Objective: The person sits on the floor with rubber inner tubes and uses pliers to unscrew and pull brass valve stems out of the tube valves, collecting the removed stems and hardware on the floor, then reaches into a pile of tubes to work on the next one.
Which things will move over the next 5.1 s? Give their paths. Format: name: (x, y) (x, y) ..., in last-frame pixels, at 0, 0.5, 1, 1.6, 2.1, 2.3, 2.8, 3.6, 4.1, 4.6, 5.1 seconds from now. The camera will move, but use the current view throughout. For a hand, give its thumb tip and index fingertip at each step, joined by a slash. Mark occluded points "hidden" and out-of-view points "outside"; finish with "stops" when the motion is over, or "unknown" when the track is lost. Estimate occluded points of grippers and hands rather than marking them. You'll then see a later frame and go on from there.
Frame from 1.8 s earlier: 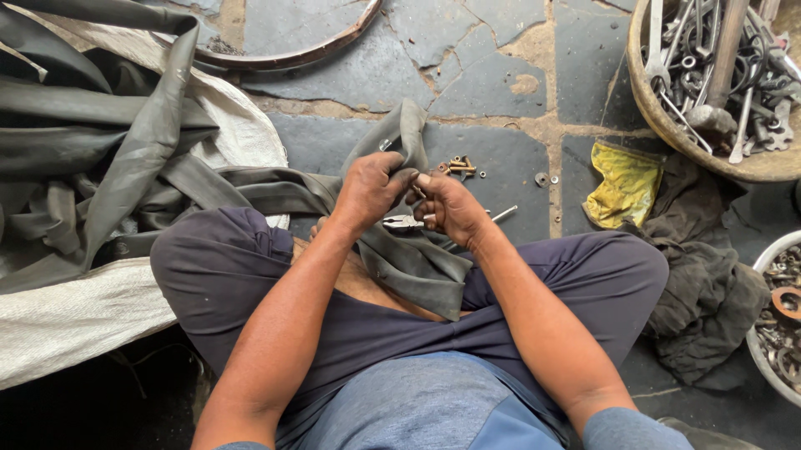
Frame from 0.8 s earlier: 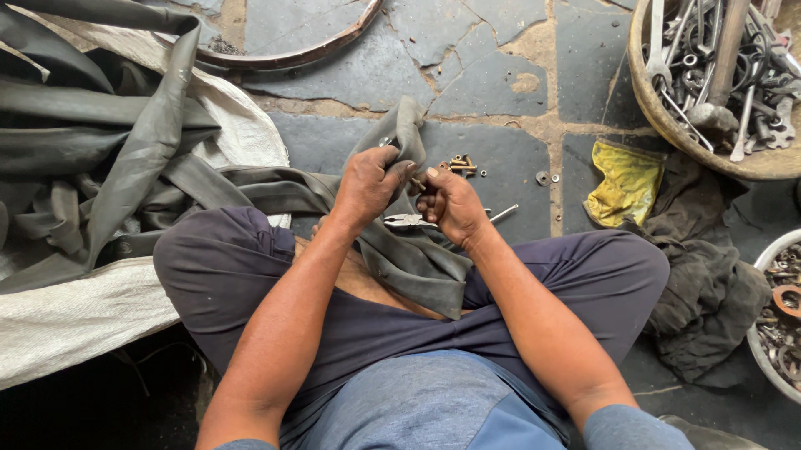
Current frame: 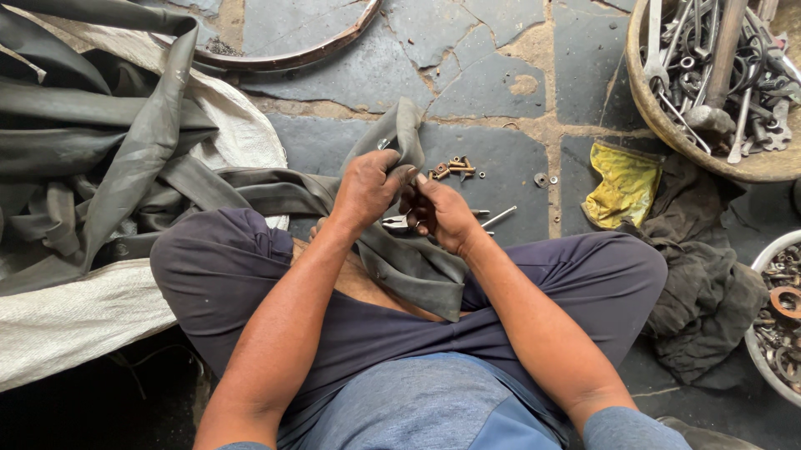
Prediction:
grey rubber inner tube: (390, 241) (391, 240) (391, 241) (369, 199) (370, 200) (370, 199) (392, 174) (395, 206) (389, 227) stops
brass valve stem: hidden hidden hidden hidden (397, 182) (399, 181) (405, 177) (415, 171) hidden hidden hidden
left hand: (411, 168)/(394, 172) (411, 168)/(393, 173) (412, 167)/(394, 169) (387, 165)/(375, 161) (387, 168)/(374, 161) (388, 167)/(375, 164) (403, 159)/(390, 151) (411, 157)/(396, 156) (412, 156)/(398, 150) stops
right hand: (419, 181)/(409, 192) (417, 182)/(414, 188) (421, 177)/(410, 187) (399, 178)/(392, 182) (420, 161)/(405, 177) (423, 163)/(402, 179) (428, 153)/(408, 171) (447, 151)/(423, 167) (426, 164)/(415, 173) (441, 153)/(419, 169) (431, 166)/(418, 172)

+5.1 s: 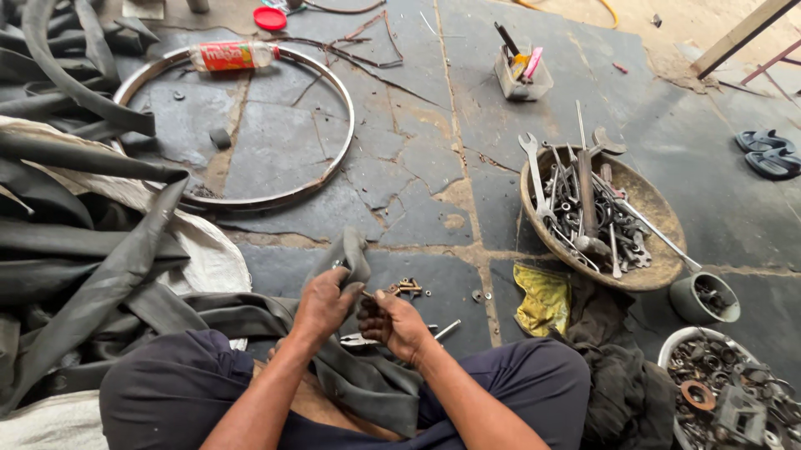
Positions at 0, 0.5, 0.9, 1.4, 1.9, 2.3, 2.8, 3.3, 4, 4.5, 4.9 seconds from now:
left hand: (364, 283)/(351, 278) (365, 288)/(365, 293) (365, 288)/(363, 284) (365, 290)/(362, 285) (364, 289)/(358, 284) (363, 289)/(358, 284) (365, 290)/(357, 283) (364, 291)/(358, 286) (362, 288)/(359, 283) (376, 311)/(381, 307) (364, 310)/(353, 285)
right hand: (381, 295)/(370, 301) (374, 299)/(373, 299) (379, 295)/(369, 299) (393, 285)/(379, 288) (377, 294)/(369, 296) (380, 298)/(372, 290) (378, 293)/(372, 293) (384, 294)/(374, 294) (381, 292)/(380, 292) (382, 292)/(362, 295) (388, 282)/(379, 273)

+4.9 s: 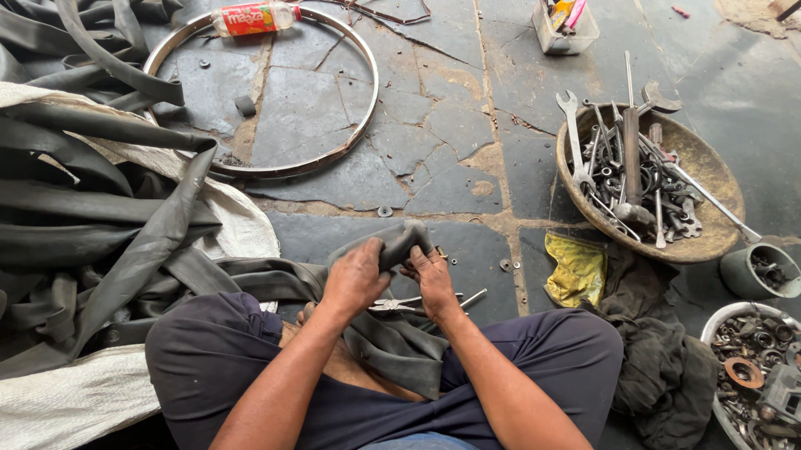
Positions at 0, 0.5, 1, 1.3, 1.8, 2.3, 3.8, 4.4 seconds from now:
brass valve stem: hidden hidden (422, 285) (417, 277) (410, 264) (407, 270) hidden hidden
left hand: (389, 275)/(378, 250) (391, 271)/(382, 255) (413, 299)/(410, 287) (394, 256)/(391, 254) (396, 279)/(392, 273) (401, 282)/(394, 277) (399, 289)/(392, 284) (391, 281)/(394, 279)
right hand: (413, 247)/(404, 239) (406, 257)/(399, 239) (405, 266)/(400, 268) (401, 266)/(395, 256) (407, 271)/(404, 249) (409, 276)/(404, 255) (407, 283)/(400, 255) (400, 276)/(396, 251)

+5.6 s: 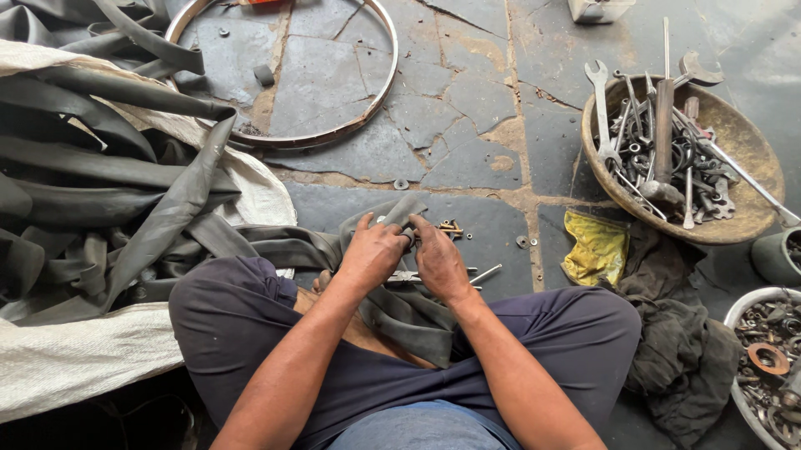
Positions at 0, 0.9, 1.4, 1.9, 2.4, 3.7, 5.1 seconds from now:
right hand: (424, 245)/(415, 214) (423, 249)/(419, 220) (427, 245)/(426, 218) (425, 246)/(427, 208) (425, 246)/(430, 208) (426, 244)/(433, 203) (425, 248)/(416, 211)

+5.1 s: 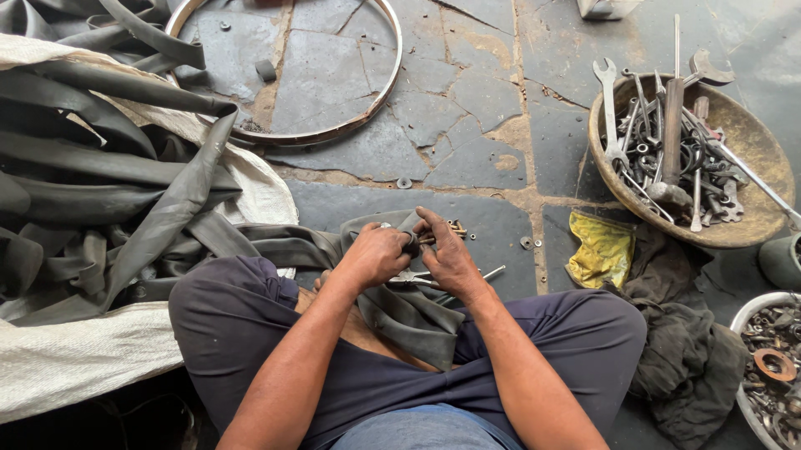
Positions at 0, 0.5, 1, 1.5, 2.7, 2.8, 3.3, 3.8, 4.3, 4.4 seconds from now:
left hand: (406, 257)/(401, 253) (409, 257)/(402, 257) (412, 258)/(404, 259) (400, 266)/(401, 262) (397, 258)/(398, 254) (396, 258)/(398, 253) (390, 243)/(384, 232) (397, 240)/(400, 231) (416, 246)/(400, 242) (415, 244)/(401, 242)
right hand: (427, 249)/(419, 211) (419, 250)/(407, 215) (426, 252)/(415, 209) (418, 263)/(403, 214) (418, 255)/(413, 217) (418, 254)/(415, 217) (454, 241)/(462, 208) (461, 222)/(463, 216) (422, 236)/(422, 236) (424, 234)/(424, 235)

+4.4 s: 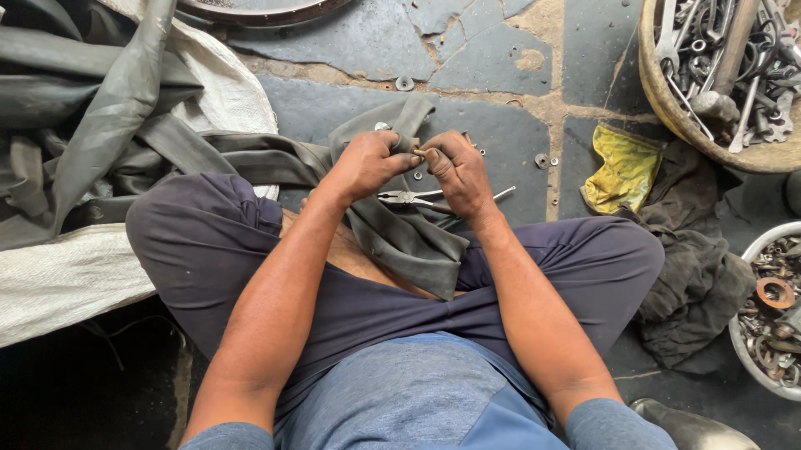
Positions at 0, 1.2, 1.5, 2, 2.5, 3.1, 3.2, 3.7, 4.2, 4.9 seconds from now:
grey rubber inner tube: (382, 220) (378, 209) (380, 209) (377, 206) (377, 206) (370, 202) (369, 200) (372, 206) (358, 187) (341, 192)
steel pliers: (419, 199) (476, 149) (489, 148) (415, 133) (416, 122) (401, 150) (396, 151) (402, 148) (440, 145) (421, 174)
brass valve stem: (419, 151) (373, 89) (368, 86) (382, 88) (387, 88) (380, 96) (376, 97) (389, 86) (451, 94) hidden
left hand: (418, 160)/(401, 157) (373, 99)/(363, 108) (369, 95)/(357, 100) (377, 108)/(375, 102) (381, 108)/(379, 103) (371, 109)/(381, 119) (368, 111)/(378, 120) (357, 111)/(374, 108) (288, 79)/(310, 67) (276, 71)/(282, 62)
right hand: (430, 150)/(429, 151) (471, 152)/(467, 147) (489, 144)/(478, 137) (443, 173)/(445, 123) (448, 172)/(454, 121) (409, 198)/(406, 191) (413, 202)/(402, 202) (432, 200)/(403, 221) (437, 172)/(411, 182) (419, 191)/(394, 185)

